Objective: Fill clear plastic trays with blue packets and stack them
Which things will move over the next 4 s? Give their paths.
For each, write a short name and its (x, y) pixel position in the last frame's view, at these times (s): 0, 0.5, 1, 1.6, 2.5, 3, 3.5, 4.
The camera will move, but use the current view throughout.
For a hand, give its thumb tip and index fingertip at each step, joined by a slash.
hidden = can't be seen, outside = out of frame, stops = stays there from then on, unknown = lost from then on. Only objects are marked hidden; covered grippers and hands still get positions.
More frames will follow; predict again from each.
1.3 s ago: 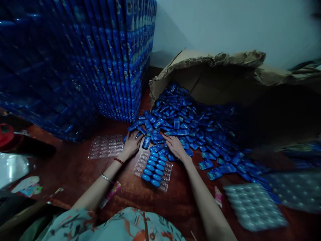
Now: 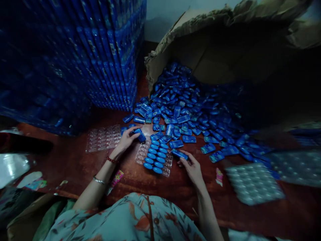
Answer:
blue packet: (140, 136) (141, 137) (142, 137) (142, 139) (142, 143) stops
blue packet: (180, 155) (177, 156) (175, 154) (172, 149) (169, 150) stops
blue packet: hidden hidden hidden hidden hidden (128, 134) (134, 148) hidden
left hand: (141, 134)/(141, 128) (140, 136)/(140, 129) (141, 136)/(141, 131) (141, 142)/(146, 144) (156, 139)/(154, 134) (127, 137)/(127, 133) (132, 149)/(134, 145) (138, 151)/(144, 150)
right hand: (179, 157)/(179, 151) (177, 159)/(178, 151) (176, 159)/(176, 152) (173, 151)/(172, 150) (166, 141)/(160, 136) (188, 140)/(185, 138) (170, 140)/(166, 135) (190, 162)/(191, 157)

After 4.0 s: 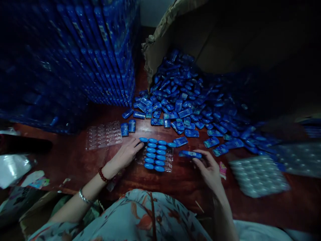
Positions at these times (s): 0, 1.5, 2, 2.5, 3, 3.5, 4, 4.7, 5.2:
blue packet: (187, 154) (165, 153) stops
blue packet: (124, 129) (125, 129) (123, 141) (136, 149) (136, 149) (139, 150) hidden hidden (138, 145)
blue packet: (197, 155) (185, 149) (171, 163) (167, 157) (164, 155) (165, 155) stops
blue packet: hidden hidden hidden hidden hidden (166, 124) (165, 123) (154, 122) (188, 127)
left hand: (138, 147)/(145, 146) (129, 133)/(126, 126) (127, 145)/(124, 139) (136, 151)/(139, 144) (135, 153)/(143, 150) (135, 153)/(144, 150) (133, 150)/(142, 144) (135, 149)/(143, 146) (137, 126)/(136, 118)
right hand: (193, 157)/(194, 152) (185, 151)/(186, 145) (176, 166)/(173, 159) (178, 160)/(170, 154) (173, 158)/(167, 155) (172, 156)/(166, 148) (167, 122)/(163, 120) (157, 123)/(154, 120) (182, 132)/(185, 125)

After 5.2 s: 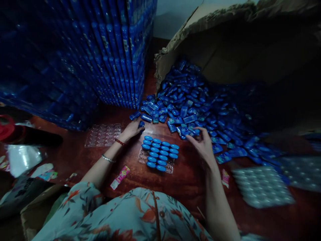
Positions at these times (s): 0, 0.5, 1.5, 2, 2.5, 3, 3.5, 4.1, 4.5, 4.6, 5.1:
blue packet: (141, 125) (134, 150) (144, 149) (146, 147) stops
blue packet: (194, 133) (174, 162) (172, 155) stops
blue packet: (134, 116) (134, 116) (134, 116) (137, 115) (131, 132) (140, 156) (144, 153) (145, 152) (144, 150) stops
blue packet: hidden hidden hidden (182, 129) (198, 152) (172, 165) (172, 162) stops
blue packet: hidden hidden hidden hidden (182, 138) (182, 138) (182, 138) (182, 138) (182, 138) (182, 138) (187, 151)
left hand: (144, 128)/(143, 120) (131, 150)/(128, 147) (139, 154)/(145, 156) (136, 120)/(136, 116) (130, 134)/(132, 131) (134, 160)/(140, 156) (137, 157)/(143, 156) (133, 156)/(144, 155) (135, 137)/(139, 136) (139, 126)/(141, 128) (145, 131)/(142, 130)
right hand: (187, 136)/(190, 130) (179, 166)/(174, 159) (176, 161)/(171, 153) (180, 131)/(183, 125) (196, 157)/(198, 153) (178, 170)/(172, 163) (176, 169)/(165, 163) (169, 169)/(165, 160) (195, 149)/(193, 145) (190, 142)/(192, 139) (186, 150)/(188, 151)

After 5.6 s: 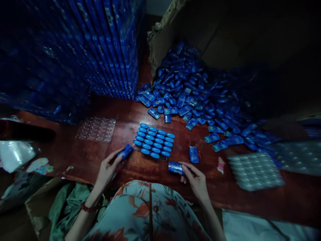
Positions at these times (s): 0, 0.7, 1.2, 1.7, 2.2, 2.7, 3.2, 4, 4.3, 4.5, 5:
clear plastic tray: (153, 143) (153, 143) (153, 142) (152, 136) (157, 132) (154, 134) (152, 135) (105, 116) (89, 109) (92, 107) (92, 107)
clear plastic tray: (96, 129) (96, 129) (96, 129) (96, 129) (96, 129) (96, 129) (96, 129) (106, 157) (128, 149) (140, 145) (162, 150)
blue packet: (125, 152) (133, 150) (136, 147) (136, 141) hidden hidden hidden hidden hidden hidden hidden
blue packet: (176, 168) (166, 161) (165, 157) (164, 151) hidden hidden hidden hidden hidden hidden hidden
left hand: (123, 156)/(123, 149) (126, 154)/(134, 148) (128, 152)/(138, 148) (138, 140)/(133, 134) (154, 135)/(154, 121) (139, 110)/(138, 97) (120, 133)/(122, 126) (119, 171)/(125, 161) (126, 168)/(141, 163) (139, 166)/(145, 162) (163, 166)/(170, 163)
right hand: (182, 167)/(179, 163) (172, 167)/(167, 159) (171, 161)/(164, 156) (166, 153)/(165, 148) (169, 149)/(162, 142) unknown

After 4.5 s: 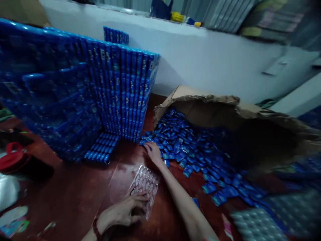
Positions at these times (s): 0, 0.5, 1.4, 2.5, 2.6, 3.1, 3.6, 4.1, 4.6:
clear plastic tray: (143, 190) (165, 197) (156, 192) (160, 189) (160, 189) (160, 189) (160, 189) (160, 189) (157, 191)
blue packet: hidden hidden (150, 156) (151, 156) (151, 155) (151, 162) (153, 162) (152, 169) hidden
blue packet: hidden hidden hidden (172, 170) (175, 172) (167, 184) (164, 179) (167, 178) hidden
left hand: (139, 221)/(146, 215) (165, 222)/(172, 218) (145, 175)/(144, 176) (149, 159)/(145, 150) (152, 158)/(147, 148) (146, 166)/(147, 158) (147, 167)/(151, 159) (147, 171)/(147, 168) (147, 181)/(152, 182)
right hand: (145, 145)/(142, 143) (172, 144)/(173, 139) (169, 195)/(165, 184) (172, 174)/(170, 168) (175, 177)/(174, 170) (171, 187)/(163, 180) (165, 183)/(162, 178) (169, 182)/(166, 177) (165, 185)/(157, 180)

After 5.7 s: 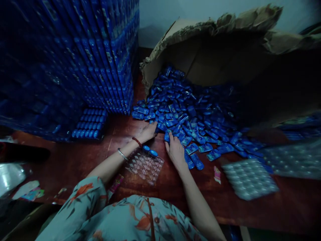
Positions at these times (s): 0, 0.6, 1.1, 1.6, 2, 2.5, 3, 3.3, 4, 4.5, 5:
blue packet: (156, 129) (131, 140) (137, 156) (142, 155) (143, 153) (144, 151) stops
blue packet: (168, 137) (170, 137) (151, 159) (149, 156) (150, 154) (153, 152) stops
blue packet: hidden (159, 135) (159, 135) (159, 135) (159, 135) (159, 135) (148, 130) (130, 153) hidden hidden (147, 154)
blue packet: hidden (166, 152) (166, 152) (166, 152) (166, 152) (169, 152) (175, 155) (158, 162) hidden hidden (151, 155)
left hand: (157, 135)/(159, 127) (134, 139)/(130, 135) (136, 159)/(139, 153) (136, 158)/(142, 156) (138, 157)/(141, 157) (151, 136)/(148, 137) (147, 131)/(148, 132) (128, 156)/(126, 153) (141, 162)/(145, 161) (139, 159)/(145, 155) (142, 158)/(147, 156)
right hand: (166, 142)/(169, 133) (173, 143)/(173, 136) (156, 165)/(154, 158) (158, 160)/(156, 158) (153, 158)/(152, 156) (171, 157)/(168, 147) (176, 162)/(174, 152) (166, 166)/(161, 162) (153, 164)/(149, 161) (151, 160)/(148, 158) (157, 159)/(153, 155)

